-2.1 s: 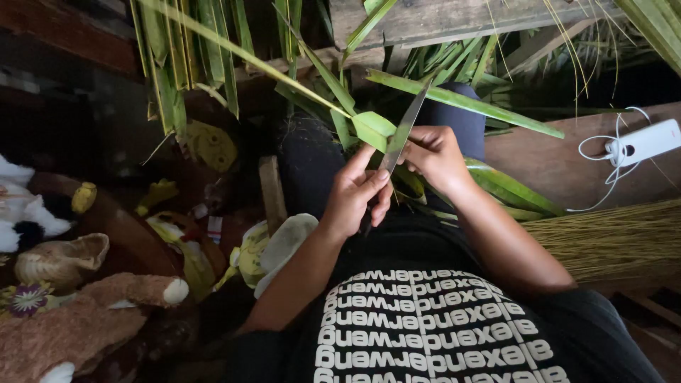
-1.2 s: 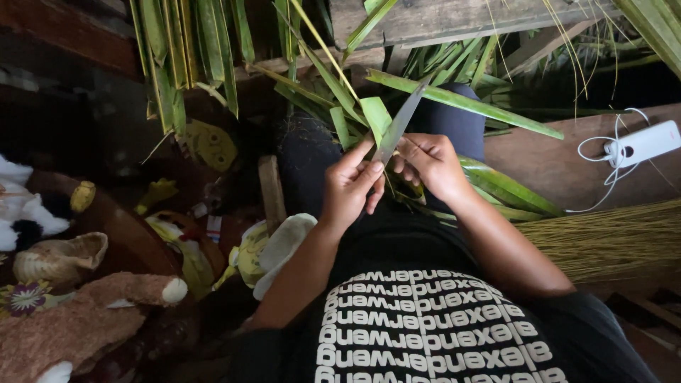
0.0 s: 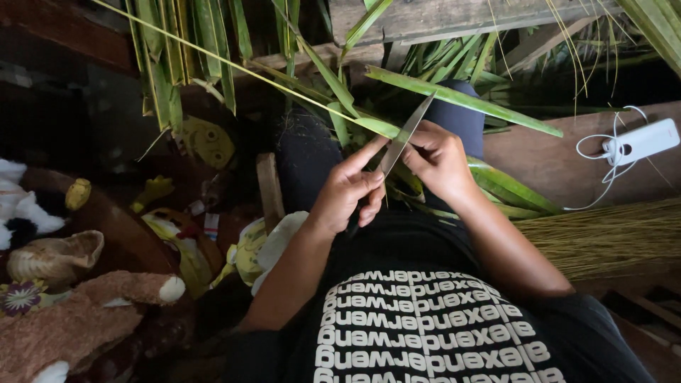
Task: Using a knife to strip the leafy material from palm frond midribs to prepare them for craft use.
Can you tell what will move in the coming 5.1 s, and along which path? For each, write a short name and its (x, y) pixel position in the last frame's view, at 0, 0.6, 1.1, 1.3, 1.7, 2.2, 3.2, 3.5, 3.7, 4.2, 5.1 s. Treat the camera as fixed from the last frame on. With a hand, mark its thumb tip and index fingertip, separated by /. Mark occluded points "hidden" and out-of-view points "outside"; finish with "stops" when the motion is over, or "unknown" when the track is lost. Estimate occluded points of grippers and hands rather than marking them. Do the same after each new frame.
knife with black handle: (387, 162) (385, 153) (378, 139) (344, 127) (382, 150) (349, 128) (389, 150) (395, 154) (390, 153) (387, 149) (362, 142)
thin yellow palm midrib: (303, 97) (308, 105) (307, 90) (307, 90) (314, 90) (314, 94) (344, 90) (374, 88) (357, 91) (354, 90) (529, 104)
left hand: (380, 177)/(382, 136) (380, 162)/(378, 133) (374, 150)/(375, 127) (342, 134)/(338, 108) (378, 156)/(377, 125) (350, 138)/(340, 108) (387, 160)/(378, 120) (393, 164)/(388, 125) (388, 161)/(383, 123) (383, 157)/(383, 125) (362, 161)/(353, 123)
right hand: (403, 148)/(396, 147) (392, 152)/(396, 138) (393, 151)/(398, 144) (405, 152)/(410, 145) (408, 147)/(412, 139) (411, 150)/(415, 144) (401, 155)/(395, 146) (402, 153)/(395, 148) (405, 149)/(401, 150) (404, 152)/(400, 150) (411, 129)/(408, 123)

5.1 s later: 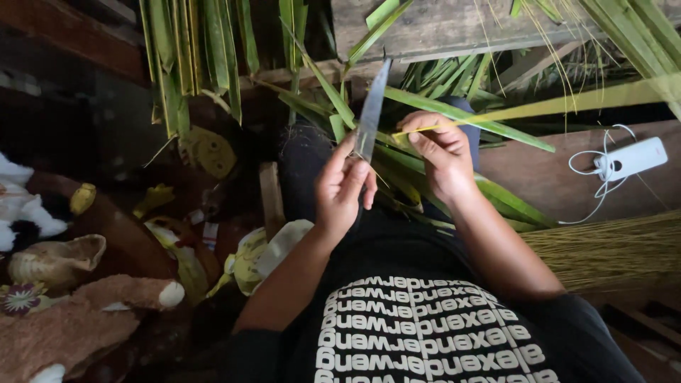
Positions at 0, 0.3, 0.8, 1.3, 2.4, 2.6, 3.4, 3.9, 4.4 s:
knife with black handle: (363, 147) (382, 155) (396, 151) (378, 149) (360, 139) (350, 134) (332, 135) (360, 147) (365, 150)
thin yellow palm midrib: (521, 112) (530, 152) (530, 185) (514, 227) (449, 185) (447, 184) (454, 192) (455, 193) (487, 213)
left hand: (363, 164)/(355, 128) (379, 168)/(357, 117) (393, 158)/(392, 116) (377, 158)/(375, 119) (359, 147)/(322, 102) (347, 144)/(314, 100) (325, 142)/(322, 114) (359, 159)/(339, 114) (364, 158)/(341, 113)
right hand: (410, 135)/(407, 129) (411, 129)/(415, 119) (403, 136)/(400, 131) (413, 164)/(409, 156) (374, 135)/(367, 130) (372, 137)/(364, 134) (378, 145)/(370, 140) (377, 144)/(369, 138) (382, 145)/(375, 140)

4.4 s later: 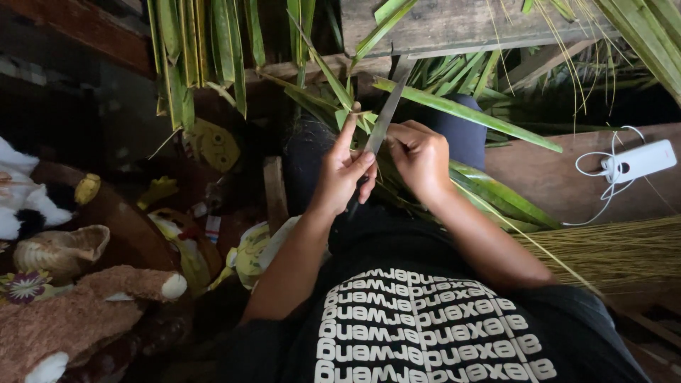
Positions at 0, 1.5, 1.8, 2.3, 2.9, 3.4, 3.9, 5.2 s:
knife with black handle: (372, 147) (376, 136) (366, 144) (386, 146) (377, 135) (395, 148) (361, 125) (386, 142)
thin yellow palm midrib: (495, 213) (538, 194) (540, 209) (514, 223) (475, 209) (461, 199) (455, 195) (480, 214)
left hand: (371, 155)/(350, 109) (367, 153)/(372, 120) (391, 165)/(363, 107) (386, 149)/(361, 109) (376, 143)/(365, 113) (396, 155)/(386, 116) (359, 127)/(360, 108) (385, 149)/(385, 124)
right hand: (390, 142)/(384, 137) (420, 147)/(408, 136) (425, 139)/(419, 135) (403, 151)/(396, 147) (398, 151)/(392, 149) (404, 148)/(398, 151) (398, 153)/(392, 150) (412, 161)/(406, 154)

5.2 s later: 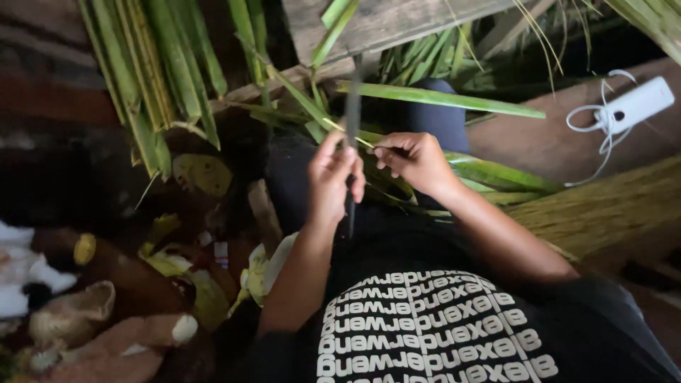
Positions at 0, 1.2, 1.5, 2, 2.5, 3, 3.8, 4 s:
knife with black handle: (351, 144) (451, 198) (472, 207) (521, 224) (517, 222) (381, 199) (189, 120) (172, 113)
thin yellow palm midrib: (458, 197) (581, 209) (601, 214) (614, 226) hidden hidden hidden hidden
left hand: (351, 150)/(346, 126) (453, 215)/(459, 194) (478, 225)/(483, 204) (528, 243)/(527, 219) (528, 237)/(524, 216) (391, 215)/(391, 187) (197, 121)/(184, 103) (185, 112)/(162, 91)
right hand: (381, 156)/(374, 151) (486, 216)/(479, 217) (512, 224)/(506, 222) (554, 238)/(552, 225) (542, 231)/(538, 237) (432, 224)/(427, 216) (201, 116)/(208, 101) (185, 101)/(190, 79)

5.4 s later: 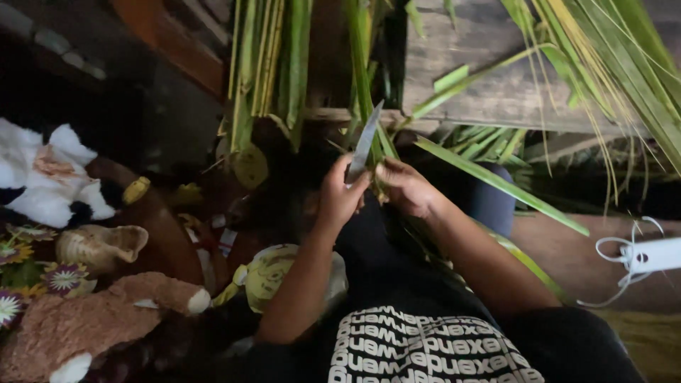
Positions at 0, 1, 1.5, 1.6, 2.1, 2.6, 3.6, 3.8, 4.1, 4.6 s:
knife with black handle: (354, 172) (451, 245) (446, 237) (446, 237) (445, 234) (438, 232) (421, 192) (435, 206) (427, 197) (423, 196)
long green palm leaflet: (364, 85) (459, 165) (436, 174) (432, 172) (435, 172) (427, 169) (421, 162) (432, 163) (423, 164) (409, 164)
left hand: (370, 173)/(358, 155) (449, 250)/(445, 224) (443, 242)/(447, 216) (443, 243)/(448, 217) (440, 238)/(445, 216) (432, 237)/(439, 218) (417, 201)/(418, 178) (433, 215)/(432, 192) (426, 210)/(423, 185) (423, 208)/(415, 189)
right hand: (375, 166)/(377, 160) (455, 251)/(455, 246) (454, 228)/(451, 234) (452, 231)/(451, 236) (458, 228)/(452, 230) (450, 231)/(450, 228) (451, 235)/(445, 225) (450, 221)/(443, 208) (446, 223)/(439, 214) (447, 215)/(434, 205)

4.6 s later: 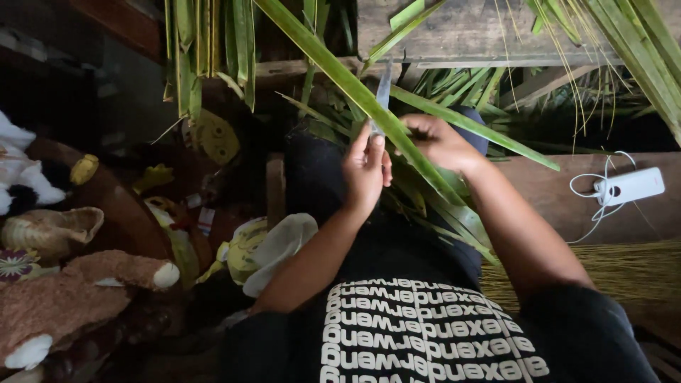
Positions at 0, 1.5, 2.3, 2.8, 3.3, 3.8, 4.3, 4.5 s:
knife with black handle: (378, 128) (355, 131) (384, 139) (375, 143) (369, 135) (387, 144) (345, 130) (343, 129)
long green palm leaflet: (356, 91) (332, 110) (353, 115) (360, 124) (370, 129) (385, 138) (394, 142) (400, 147)
left hand: (378, 140)/(369, 121) (355, 136)/(342, 121) (383, 148)/(379, 130) (373, 144)/(373, 133) (367, 140)/(368, 132) (386, 148)/(386, 140) (343, 130)/(345, 127) (341, 129)/(342, 128)
right hand: (403, 145)/(389, 135) (418, 142)/(403, 136) (410, 141)/(397, 133) (418, 146)/(407, 142) (424, 150)/(418, 149) (415, 147)/(405, 145) (432, 152)/(427, 152) (426, 153)/(417, 150)

